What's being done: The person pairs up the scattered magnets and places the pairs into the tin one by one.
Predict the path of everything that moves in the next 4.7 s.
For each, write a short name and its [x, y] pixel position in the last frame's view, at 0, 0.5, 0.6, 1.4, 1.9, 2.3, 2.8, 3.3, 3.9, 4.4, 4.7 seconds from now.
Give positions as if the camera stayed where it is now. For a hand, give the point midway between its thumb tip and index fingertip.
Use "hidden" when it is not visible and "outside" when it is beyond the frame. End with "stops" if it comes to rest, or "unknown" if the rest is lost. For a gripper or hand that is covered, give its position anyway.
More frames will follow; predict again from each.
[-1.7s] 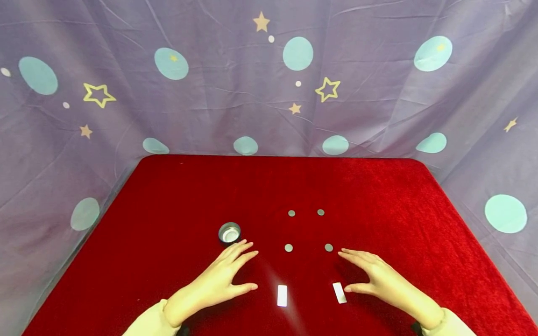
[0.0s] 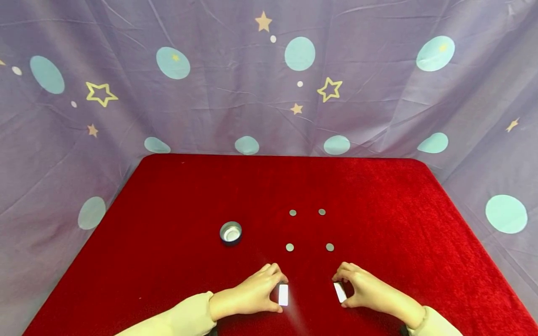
rectangular silver magnet: [283, 295] [283, 294] [284, 294] [291, 297] [296, 298] [299, 298] [301, 298] [308, 301] stops
rectangular silver magnet: [340, 292] [340, 292] [340, 292] [335, 294] [330, 294] [325, 295] [322, 297] [316, 301] stops
left hand: [279, 298] [278, 297] [278, 297] [284, 300] [289, 301] [292, 301] [294, 300] [295, 300] [295, 299] [286, 287] [273, 275]
right hand: [331, 296] [334, 295] [334, 296] [328, 296] [323, 296] [319, 296] [315, 298] [309, 302] [308, 301] [306, 301] [303, 299]

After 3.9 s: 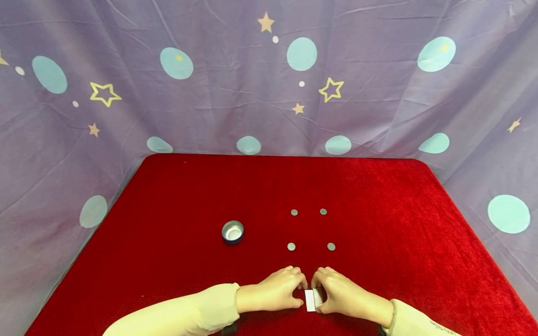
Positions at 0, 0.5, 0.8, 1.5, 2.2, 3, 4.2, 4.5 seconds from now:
rectangular silver magnet: [310, 301] [308, 301] [308, 301] [303, 301] [290, 279] [277, 256] [252, 232] [246, 228]
rectangular silver magnet: [318, 298] [317, 297] [315, 297] [313, 299] [299, 280] [286, 258] [259, 234] [253, 231]
left hand: [296, 297] [287, 285] [274, 274] [244, 253] [224, 239] [223, 231] stops
right hand: [309, 299] [307, 299] [305, 298] [301, 294] [289, 273] [277, 252] [254, 230] [247, 226]

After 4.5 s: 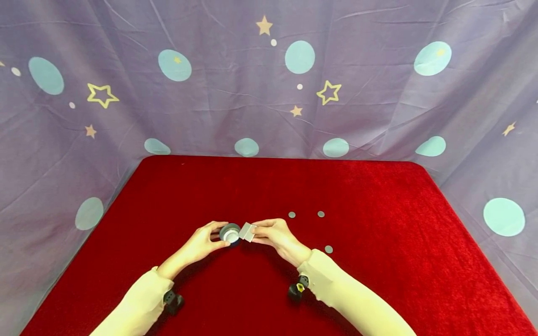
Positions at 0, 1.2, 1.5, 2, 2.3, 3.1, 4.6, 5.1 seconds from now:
rectangular silver magnet: [244, 231] [229, 233] [232, 233] [231, 235] [233, 235] [233, 234] hidden [234, 234]
rectangular silver magnet: [250, 233] [236, 232] [237, 233] [235, 234] [236, 235] [237, 234] hidden [237, 234]
left hand: [222, 233] [222, 233] [223, 233] [223, 233] [223, 233] [223, 233] [258, 234] [273, 239]
right hand: [245, 228] [233, 226] [233, 227] [230, 230] [231, 230] [231, 231] [292, 236] [311, 239]

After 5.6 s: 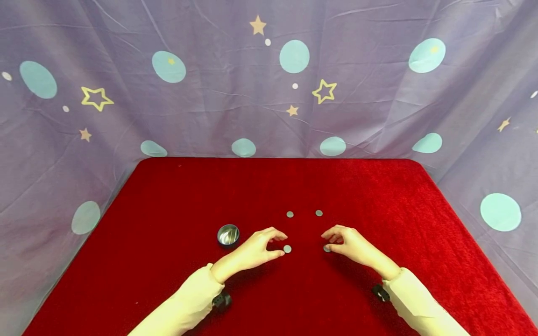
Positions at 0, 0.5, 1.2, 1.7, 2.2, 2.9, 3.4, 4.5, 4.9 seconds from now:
round gray magnet: [288, 249] [288, 249] [287, 248] [288, 248] [289, 249] [293, 248] [297, 249] stops
round gray magnet: [327, 248] [327, 248] [327, 247] [327, 248] [325, 248] [317, 249] [313, 248] [307, 251] [307, 250]
left hand: [278, 246] [283, 248] [283, 250] [283, 250] [284, 250] [288, 249] [291, 250] stops
right hand: [319, 243] [322, 246] [320, 250] [321, 249] [320, 249] [312, 250] [306, 251] [302, 253] [301, 253]

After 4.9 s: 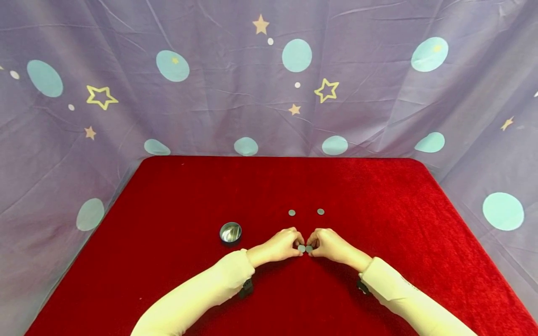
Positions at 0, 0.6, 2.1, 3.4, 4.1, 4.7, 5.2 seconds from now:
round gray magnet: [302, 248] [302, 248] [301, 248] [299, 248] [282, 241] [263, 236] [253, 233]
round gray magnet: [308, 248] [308, 248] [307, 246] [304, 245] [287, 239] [268, 234] [258, 231]
left hand: [296, 249] [286, 244] [229, 234] [219, 232] stops
right hand: [303, 251] [301, 248] [294, 250] [294, 249] [275, 243] [257, 237] [247, 236]

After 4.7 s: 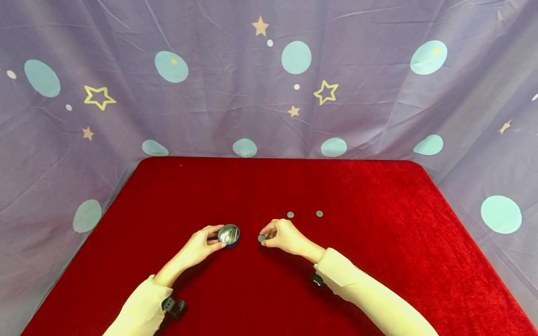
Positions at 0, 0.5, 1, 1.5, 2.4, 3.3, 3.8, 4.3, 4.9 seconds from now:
round gray magnet: [261, 238] [251, 235] [242, 233] [231, 232] hidden hidden hidden hidden hidden
round gray magnet: [266, 236] [256, 233] [247, 232] hidden hidden hidden hidden hidden hidden
left hand: [218, 235] [218, 234] [218, 234] [219, 235] [220, 234] [225, 225] [241, 219] [258, 215] [275, 211]
right hand: [255, 239] [245, 238] [236, 236] [227, 234] [226, 233] [261, 231] [283, 229] [299, 224] [310, 217]

